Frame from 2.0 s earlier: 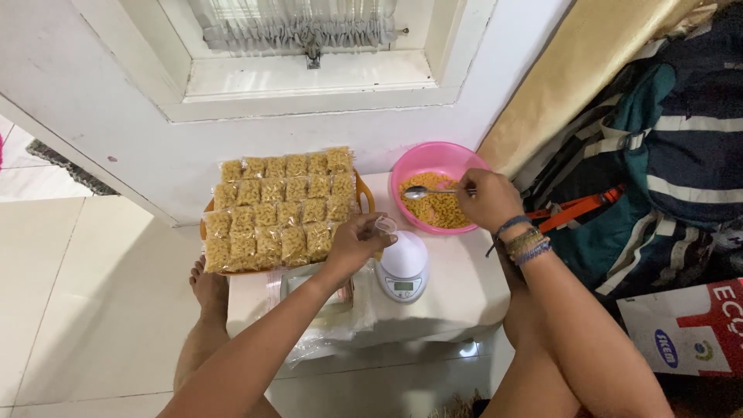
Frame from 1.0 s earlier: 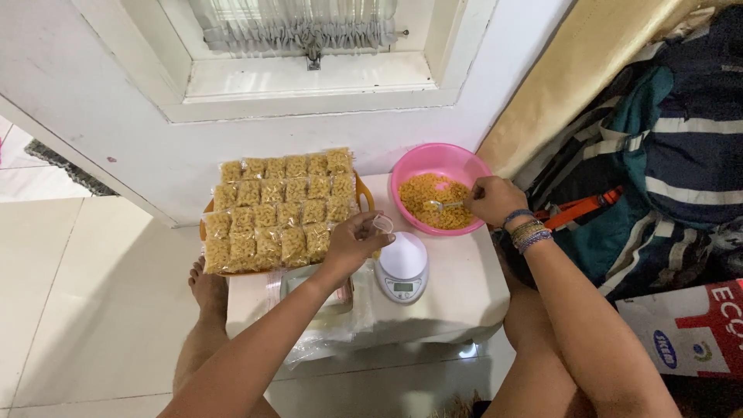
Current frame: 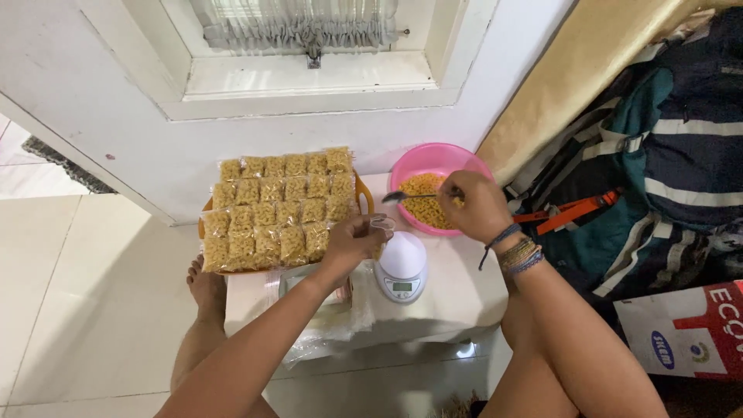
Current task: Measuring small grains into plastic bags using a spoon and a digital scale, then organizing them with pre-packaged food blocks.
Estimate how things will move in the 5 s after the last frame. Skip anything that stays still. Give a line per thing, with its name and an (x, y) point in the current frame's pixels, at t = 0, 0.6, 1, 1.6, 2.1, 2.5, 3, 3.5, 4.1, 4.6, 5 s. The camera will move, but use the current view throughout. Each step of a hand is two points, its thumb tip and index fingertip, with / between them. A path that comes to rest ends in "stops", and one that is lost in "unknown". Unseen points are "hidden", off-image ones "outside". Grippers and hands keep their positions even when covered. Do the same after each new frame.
metal spoon: (419, 196) (446, 217) (451, 207) (418, 211) (444, 191) (453, 212) (452, 209) (440, 202) (419, 215) stops
right hand: (444, 199)/(446, 193) (463, 214)/(462, 212) (472, 201)/(475, 205) (434, 210)/(438, 204) (466, 195)/(468, 192) (469, 213)/(468, 210) (468, 208)/(472, 208) (457, 200)/(464, 202) (428, 216)/(438, 212) stops

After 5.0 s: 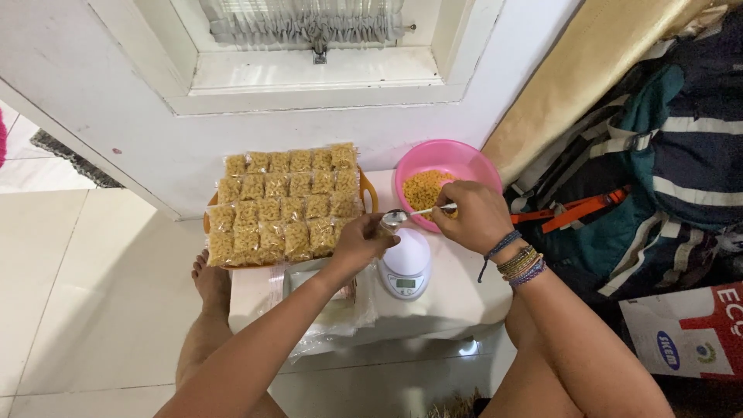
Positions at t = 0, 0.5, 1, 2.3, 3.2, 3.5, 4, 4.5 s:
metal spoon: (421, 212) (452, 192) (463, 210) (417, 211) (432, 216) (431, 210) (463, 204) (464, 212)
left hand: (397, 241)/(384, 219) (402, 238)/(395, 219) (392, 237)/(398, 221) (393, 230)/(394, 228) (398, 241)/(391, 229) (396, 245)/(389, 227) (394, 234)/(391, 225) (398, 240)/(397, 231)
right hand: (434, 212)/(445, 208) (474, 194)/(475, 192) (480, 214)/(477, 208) (432, 212)/(441, 208) (440, 217)/(453, 213) (451, 209)/(460, 207) (482, 203)/(483, 202) (446, 217)/(448, 200)

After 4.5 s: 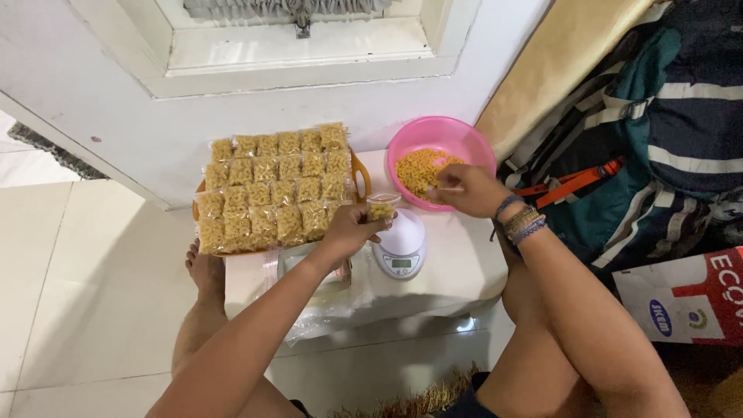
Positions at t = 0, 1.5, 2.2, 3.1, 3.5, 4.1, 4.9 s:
small clear zip bag of yellow grains: (381, 210) (400, 227) stops
left hand: (388, 222)/(387, 212) (377, 223)/(372, 207) (363, 223)/(361, 204) (330, 221)/(338, 207) (332, 222)/(337, 209) (334, 224)/(338, 211) (337, 225)/(340, 212)
right hand: (437, 196)/(439, 179) (411, 223)/(409, 219) (420, 230)/(424, 225) (462, 185)/(454, 201) (464, 181)/(472, 206) (444, 228)/(450, 229) (430, 238)/(441, 239)

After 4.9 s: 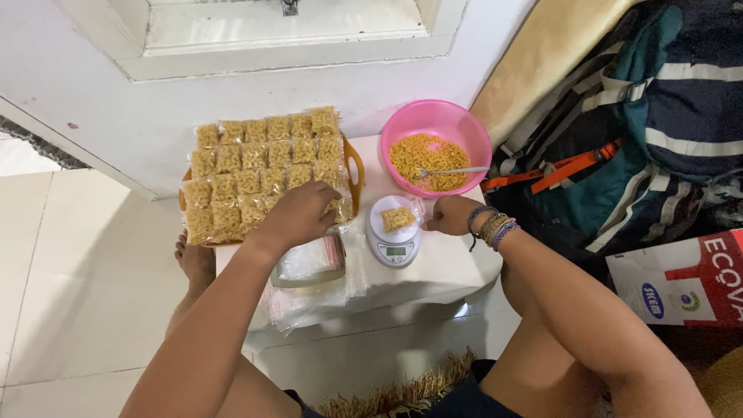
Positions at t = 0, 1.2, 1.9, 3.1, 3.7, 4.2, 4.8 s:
small clear zip bag of yellow grains: (401, 217) (377, 205) (376, 196) (376, 201) (378, 204) (379, 208) (375, 198)
left hand: (333, 214)/(335, 201) (375, 230)/(367, 184) (380, 198)/(384, 188) (383, 202)/(383, 193) (389, 201)/(388, 199) (389, 202)/(390, 204) (372, 181)/(381, 186)
right hand: (427, 226)/(439, 227) (401, 192)/(394, 192) (396, 186)/(397, 180) (391, 191)/(392, 184) (387, 196)/(385, 189) (379, 202)/(377, 193) (389, 186)/(387, 168)

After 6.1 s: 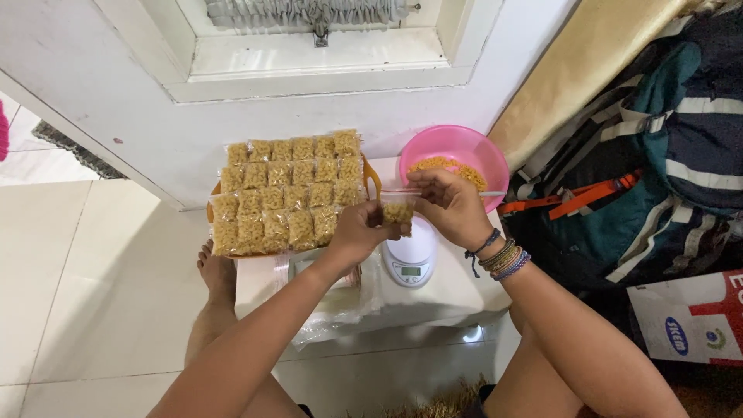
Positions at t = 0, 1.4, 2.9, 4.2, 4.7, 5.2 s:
small clear zip bag of yellow grains: (397, 208) (394, 219) (341, 171) (326, 138) stops
left hand: (415, 231)/(397, 227) (404, 213)/(403, 215) (340, 173)/(339, 167) (323, 144)/(319, 141) (341, 147)/(342, 141) (328, 150)/(329, 143)
right hand: (409, 202)/(409, 175) (409, 208)/(404, 188) (436, 192)/(434, 166) (454, 187)/(450, 154) stops

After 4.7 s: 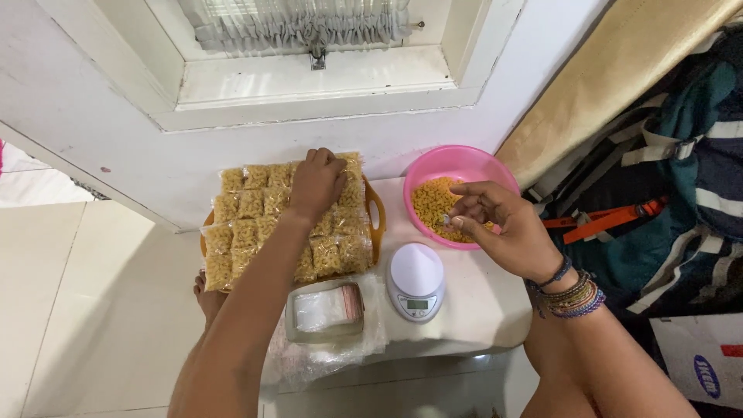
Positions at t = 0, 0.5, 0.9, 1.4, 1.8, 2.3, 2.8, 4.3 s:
small clear zip bag of yellow grains: (331, 164) (328, 164) (320, 167) (319, 175) stops
small empty clear zip bag: (325, 308) (325, 308) (325, 308) (325, 308) (337, 319) (338, 293) (396, 257) (396, 259)
left hand: (340, 173)/(342, 165) (327, 175)/(328, 167) (335, 190)/(335, 177) (337, 318)/(332, 305) (336, 311)/(330, 303) (338, 285)/(332, 282) (397, 250)/(390, 254) (387, 253)/(398, 238)
right hand: (457, 222)/(453, 187) (457, 221)/(452, 188) (457, 219)/(452, 187) (468, 216)/(466, 188) (475, 215)/(470, 188) (464, 222)/(460, 205) (408, 242)/(410, 244) (400, 263)/(412, 259)

